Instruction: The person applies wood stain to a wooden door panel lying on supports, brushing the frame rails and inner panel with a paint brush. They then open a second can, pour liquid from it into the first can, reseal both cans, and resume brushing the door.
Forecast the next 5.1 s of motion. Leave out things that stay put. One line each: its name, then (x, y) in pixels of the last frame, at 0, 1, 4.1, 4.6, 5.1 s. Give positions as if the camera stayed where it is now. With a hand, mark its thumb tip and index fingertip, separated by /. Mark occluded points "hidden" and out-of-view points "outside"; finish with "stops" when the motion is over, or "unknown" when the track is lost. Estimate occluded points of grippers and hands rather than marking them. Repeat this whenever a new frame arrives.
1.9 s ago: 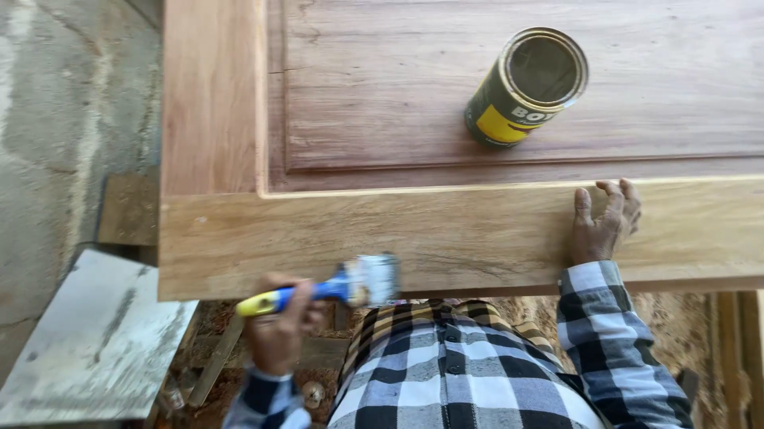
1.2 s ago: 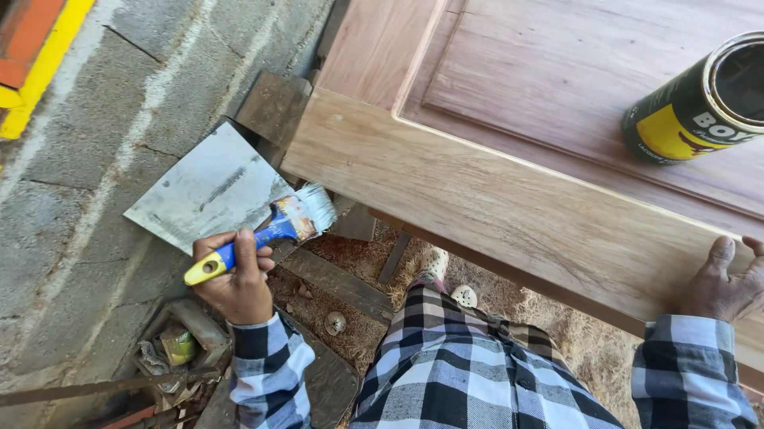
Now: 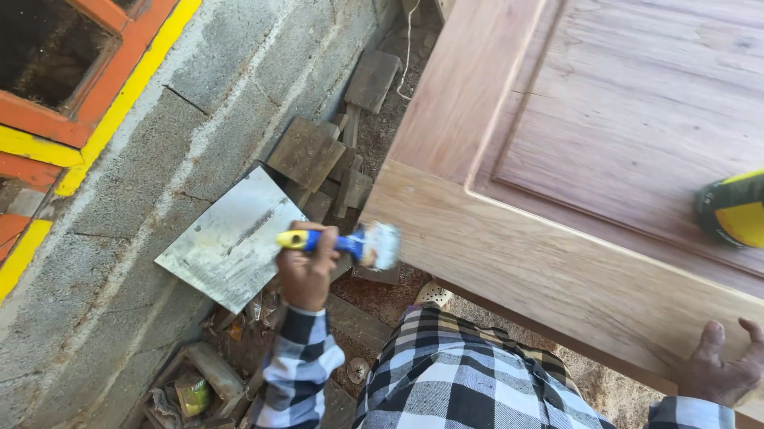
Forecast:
paint brush with blue and yellow handle: (346, 243) (283, 198) (285, 114) (299, 98) (367, 103)
left hand: (330, 229)/(328, 235) (272, 183)/(267, 191) (285, 104)/(290, 108) (286, 78)/(291, 85) (343, 106)/(351, 102)
right hand: (714, 333)/(737, 332) (718, 345)/(709, 347) unknown

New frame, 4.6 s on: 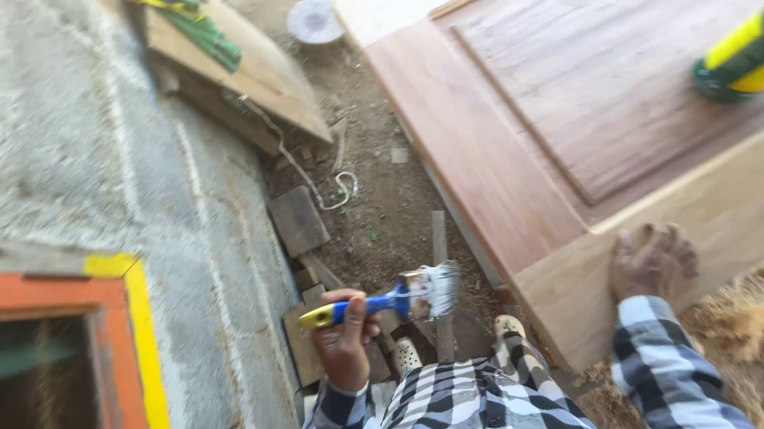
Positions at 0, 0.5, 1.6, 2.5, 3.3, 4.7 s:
paint brush with blue and yellow handle: (388, 302) (461, 243) (456, 256) (459, 306) (512, 147) (514, 50)
open green and yellow can: (733, 62) (733, 62) (753, 7) (670, 67) (697, 19) (697, 19)
left hand: (359, 299)/(363, 299) (450, 267)/(445, 256) (488, 279)/(464, 268) (423, 327)/(417, 331) (493, 146)/(488, 152) (506, 43)/(507, 45)
right hand: (619, 237)/(647, 235) (640, 227)/(639, 226) (689, 58)/(763, 11) (623, 117)/(669, 65) outside outside

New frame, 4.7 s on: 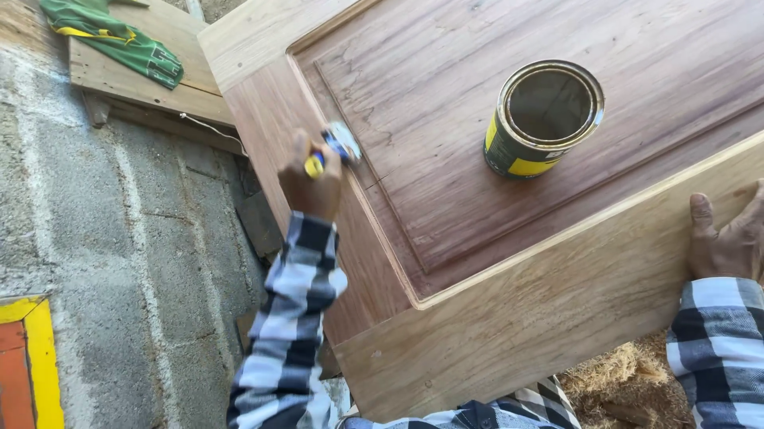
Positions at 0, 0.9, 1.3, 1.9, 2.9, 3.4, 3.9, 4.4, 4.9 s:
paint brush with blue and yellow handle: (331, 153) (361, 253) (371, 235) (392, 284) (409, 295) (390, 289) (471, 269) (454, 286) (378, 272)
left hand: (322, 145)/(318, 150) (345, 237)/(337, 249) (366, 212)/(351, 215) (382, 247)/(374, 256) (409, 295)/(401, 298) (388, 275)/(374, 280) (468, 290)/(461, 277) (445, 301)/(436, 297) (378, 249)/(360, 260)
right hand: (696, 207)/(760, 187) (689, 210)/(747, 191) (686, 212)/(752, 192) (681, 211)/(746, 193) (681, 207)/(745, 194) (679, 206)/(736, 197) (673, 205)/(731, 202) (678, 204)/(734, 198) (679, 202)/(737, 195)

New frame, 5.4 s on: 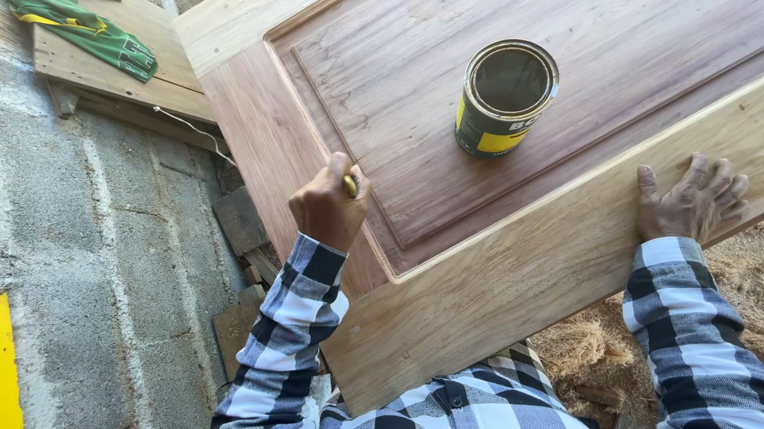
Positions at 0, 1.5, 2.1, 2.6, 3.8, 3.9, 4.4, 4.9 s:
paint brush with blue and yellow handle: (351, 186) (393, 258) (427, 226) (362, 238) (376, 251) (378, 251) (358, 239) (357, 224)
left hand: (357, 166)/(348, 171) (409, 235)/(392, 250) (433, 227)/(420, 229) (370, 254)/(358, 253) (386, 265)/(374, 260) (381, 257)/(370, 254) (365, 206)/(349, 220) (370, 193)/(355, 208)

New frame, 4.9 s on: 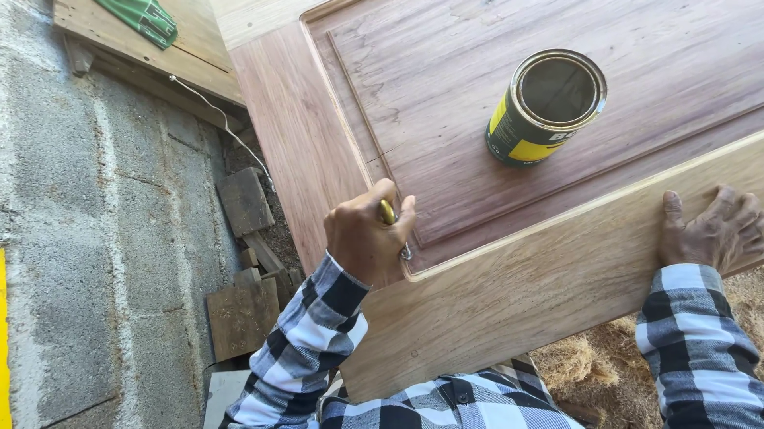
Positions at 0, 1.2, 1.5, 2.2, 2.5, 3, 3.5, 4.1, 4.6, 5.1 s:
paint brush with blue and yellow handle: (393, 224) (163, 326) (163, 334) (152, 326) (162, 337) (323, 342) (330, 288) (349, 255) (390, 211) (402, 242)
open green and yellow can: (544, 108) (541, 126) (473, 178) (415, 208) (408, 209) (474, 171) (472, 167) (474, 155) stops
left hand: (410, 194)/(393, 207) (111, 322)/(118, 345) (113, 331)/(122, 356) (102, 344)/(120, 343) (147, 345)/(153, 345) (293, 336)/(297, 327) (322, 274)/(315, 268) (346, 236)/(335, 238) (404, 207)/(395, 202) (412, 228)/(404, 222)
right hand: (671, 205)/(715, 200) (510, 161)/(581, 115) (466, 196)/(524, 138) (436, 213)/(465, 174) (427, 217)/(461, 165) (460, 203)/(513, 157) (458, 202)/(508, 156) (529, 225)/(599, 192) (598, 258)/(660, 248) (596, 251)/(649, 241)

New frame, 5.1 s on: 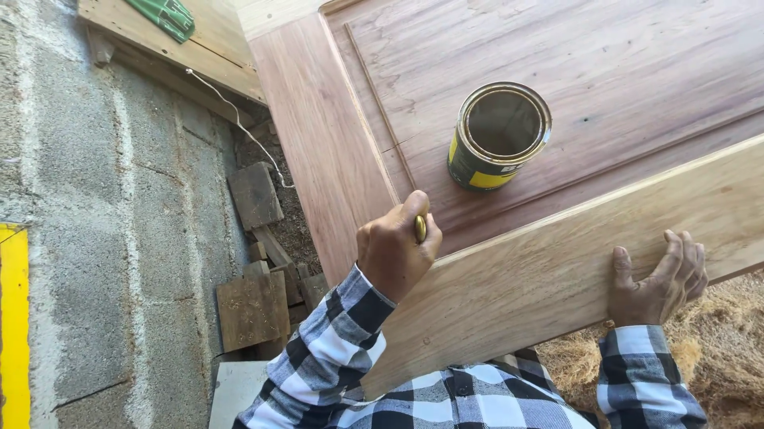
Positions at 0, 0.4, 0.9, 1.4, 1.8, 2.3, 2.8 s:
paint brush with blue and yellow handle: (420, 228) (420, 231) (414, 234) (415, 230) (408, 226) (400, 255) (390, 282)
left hand: (430, 214)/(423, 208) (430, 215)/(425, 213) (426, 218)/(414, 223) (428, 218)/(422, 214) (425, 217)/(419, 215) (406, 238)/(392, 245) (391, 266)/(377, 272)

